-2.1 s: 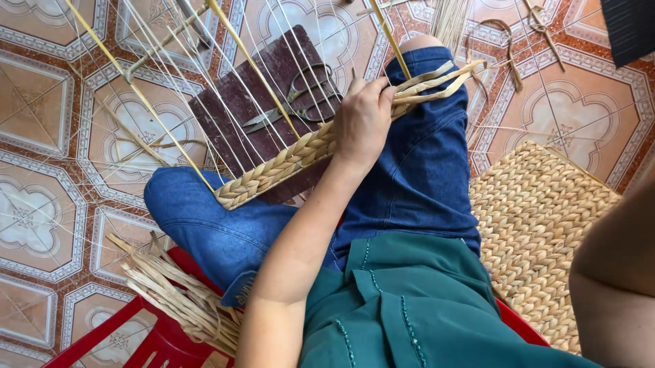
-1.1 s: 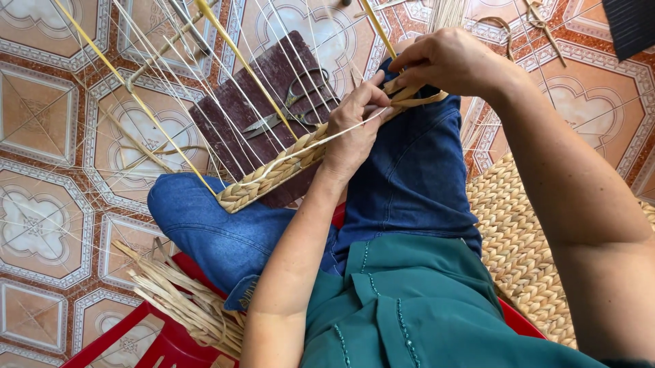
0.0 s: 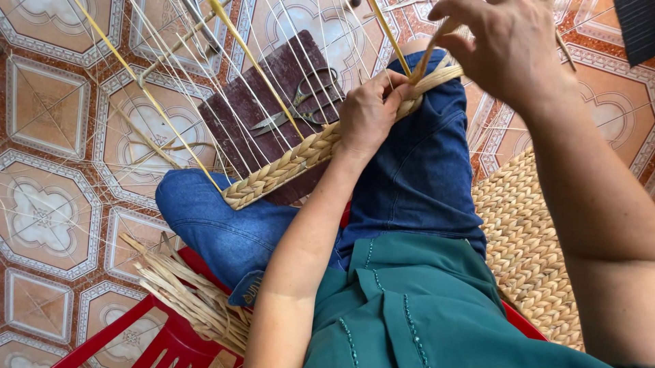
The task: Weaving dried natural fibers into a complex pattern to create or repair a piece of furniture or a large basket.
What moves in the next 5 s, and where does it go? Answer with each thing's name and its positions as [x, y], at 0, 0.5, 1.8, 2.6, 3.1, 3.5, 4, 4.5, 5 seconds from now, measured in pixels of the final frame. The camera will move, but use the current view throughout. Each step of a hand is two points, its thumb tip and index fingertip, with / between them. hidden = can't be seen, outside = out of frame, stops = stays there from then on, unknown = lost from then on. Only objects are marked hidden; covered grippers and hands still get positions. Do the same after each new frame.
long dried fiber strand: hidden hidden hidden hidden [349, 43] [349, 32] [366, 18] [369, 19] [350, 37]
left hand: [411, 85]/[403, 85] [401, 83]/[391, 87] [405, 78]/[401, 80] [421, 75]/[420, 59] [410, 66]/[413, 64] [405, 60]/[409, 63] [389, 68]/[381, 50] [380, 55]/[377, 61] [391, 70]/[373, 70]
right hand: [439, 46]/[445, 37] [412, 66]/[416, 62] [415, 51]/[409, 56] outside/[490, 15] [421, 100]/[425, 82] [428, 72]/[427, 68] [411, 64]/[418, 53] [408, 80]/[399, 61] [401, 83]/[397, 62]

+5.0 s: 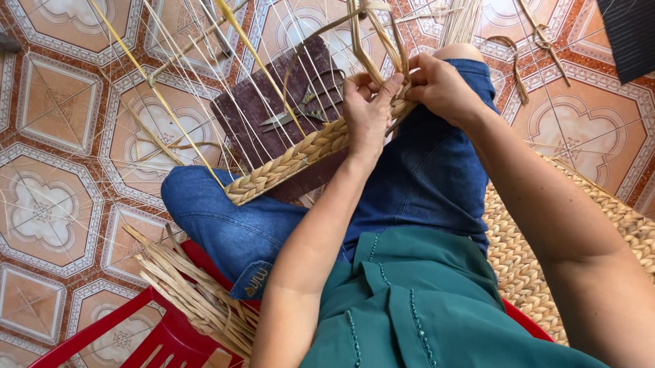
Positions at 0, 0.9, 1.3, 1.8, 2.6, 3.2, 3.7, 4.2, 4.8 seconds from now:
wire frame with woven fiber braid: [304, 152] [306, 151] [305, 151] [303, 155] [336, 137] [307, 154] [330, 143] [293, 163] [331, 143]
long dried fiber strand: [358, 46] [284, 169] [308, 219] [348, 211] [330, 242] [337, 236] [318, 243] [323, 235] [343, 185]
dried fiber strand: hidden [322, 37] [301, 70] [318, 56] [361, 72] [328, 45] [338, 126] [271, 135] [271, 135]
left hand: [396, 77]/[378, 78] [322, 162]/[327, 170] [339, 176]/[345, 188] [371, 105]/[378, 95] [323, 32]/[342, 23] [367, 91]/[368, 86] [323, 132]/[321, 148] [362, 113]/[370, 106] [351, 71]/[365, 82]
right hand: [405, 92]/[401, 72] [400, 91]/[397, 73] [386, 86]/[385, 79] [384, 77]/[387, 75] [384, 81]/[382, 83] [388, 81]/[386, 73] [385, 74]/[388, 70] [397, 63]/[394, 58] [377, 87]/[381, 86]

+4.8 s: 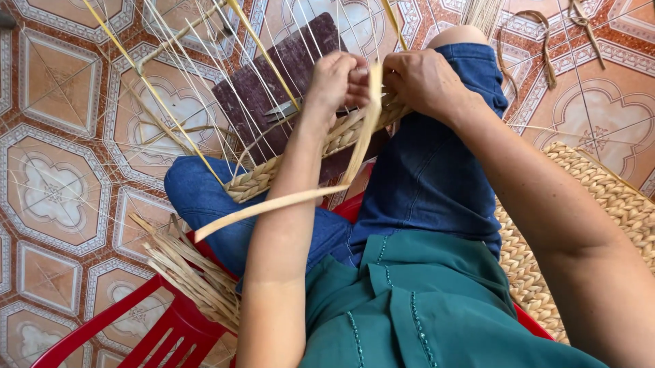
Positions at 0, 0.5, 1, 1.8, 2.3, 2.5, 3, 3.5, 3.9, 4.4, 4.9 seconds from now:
wire frame with woven fiber braid: [336, 136] [297, 156] [341, 131] [289, 160] [312, 146] [298, 158] [333, 136] [337, 135] [341, 132] [294, 160] [314, 148]
long dried fiber strand: [345, 184] [330, 25] [259, 39] [301, 63] [198, 198] [240, 147] [240, 147] [240, 147] [240, 147] [240, 147] [210, 206]
dried fiber strand: [268, 131] [268, 131] [268, 131] [268, 131] [298, 116] [311, 110] [347, 93] [343, 51] [340, 53] [313, 61] [297, 79]
left hand: [357, 60]/[373, 72] [379, 63]/[380, 70] [307, 42]/[338, 26] [355, 119]/[347, 107] [285, 158]/[275, 153] [381, 138]/[354, 113] [352, 98]/[342, 93] [357, 76]/[354, 66] [333, 63]/[355, 75] [357, 108]/[348, 100] [307, 150]/[288, 131]
right hand: [385, 77]/[389, 75] [395, 66]/[394, 63] [391, 70]/[391, 74] [386, 76]/[391, 66] [390, 71]/[392, 65] [387, 68]/[391, 61] [374, 97]/[373, 83] [378, 84]/[379, 77] [378, 82]/[378, 77] [372, 89]/[372, 79] [374, 81]/[374, 73]

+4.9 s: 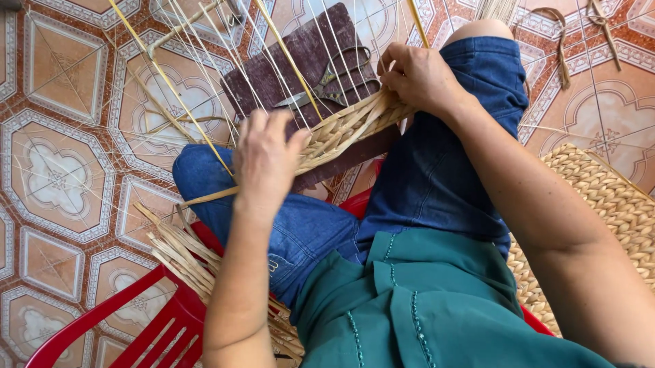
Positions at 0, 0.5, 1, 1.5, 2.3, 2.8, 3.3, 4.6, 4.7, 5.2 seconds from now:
wire frame with woven fiber braid: [322, 140] [343, 132] [345, 134] [304, 151] [310, 144] [309, 150] [360, 119] [346, 123] [340, 126] [348, 128]
long dried fiber strand: [220, 194] [254, 136] [307, 34] [309, 12] [269, 112] [251, 137] [251, 137] [230, 155] [234, 160] [232, 153]
dried fiber strand: [308, 70] [291, 90] [275, 107] [275, 107] hidden hidden hidden hidden hidden hidden
left hand: [317, 142]/[298, 121] [360, 101]/[354, 100] [366, 82]/[369, 81] [365, 67]/[374, 57] [361, 128]/[350, 127] [390, 131]/[364, 107] [358, 116]/[352, 112] [336, 119]/[326, 108] [333, 125]/[324, 121] [328, 123]/[331, 110]
right hand: [386, 73]/[386, 65] [379, 93]/[375, 74] [380, 76]/[380, 71] [371, 74]/[377, 79] [371, 84]/[378, 79] [372, 81]/[372, 76] [374, 72]/[370, 62] [357, 92]/[356, 85] [356, 89]/[359, 83] [356, 96]/[354, 83]

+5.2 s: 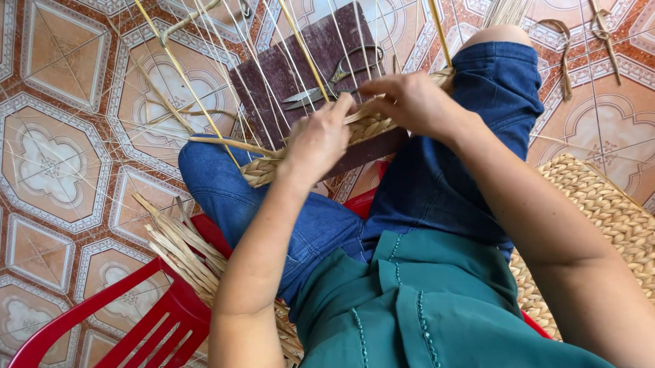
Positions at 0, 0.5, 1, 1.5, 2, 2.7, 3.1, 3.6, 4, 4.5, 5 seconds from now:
wire frame with woven fiber braid: [358, 128] [358, 124] [347, 129] [345, 128] [346, 126] [348, 132] [346, 130] [346, 131] [345, 125] [340, 135] [346, 135]
long dried fiber strand: [244, 146] [313, 57] [306, 41] [291, 47] [248, 102] [220, 117] [220, 117] [220, 117] [222, 166] [229, 188] [309, 178]
thin pale string: hidden hidden hidden hidden hidden hidden hidden hidden [369, 54] [376, 33] outside
left hand: [339, 123]/[342, 110] [353, 101]/[350, 95] [310, 68]/[335, 71] [328, 109]/[328, 85] [327, 124]/[336, 115] [338, 116]/[333, 107] [341, 100]/[344, 93] [330, 119]/[325, 117] [310, 145]/[307, 143] [305, 186]/[296, 170] [303, 188]/[296, 179]
right hand: [369, 96]/[367, 83] [360, 95]/[362, 88] [362, 91]/[360, 90] [357, 102]/[355, 91] [358, 94]/[360, 92] [348, 111]/[345, 102] [353, 97]/[354, 91] [348, 107]/[347, 101] [368, 57]/[365, 50] [376, 42]/[379, 30] outside

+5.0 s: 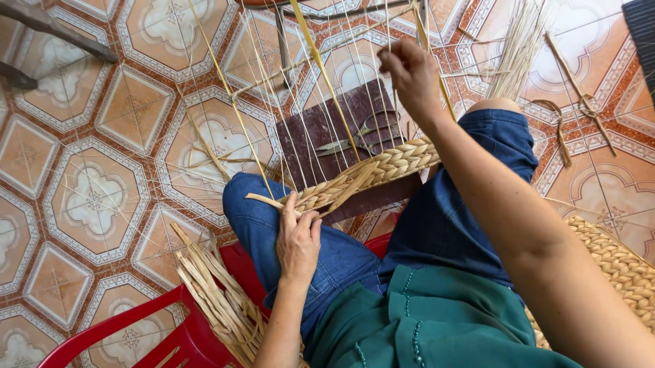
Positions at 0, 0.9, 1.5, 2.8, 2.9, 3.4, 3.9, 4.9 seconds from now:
long dried fiber strand: [333, 204] [331, 208] [328, 216] [325, 173] [323, 161] [344, 111] [346, 113] [271, 194]
thin pale string: [390, 56] [347, 75] [298, 97] hidden hidden hidden hidden hidden
left hand: [321, 221]/[316, 213] [317, 224]/[310, 220] [283, 91]/[281, 73] [310, 186]/[315, 177] [313, 178]/[310, 170] [351, 135]/[337, 114] [351, 136]/[351, 134] [293, 183]/[287, 180]

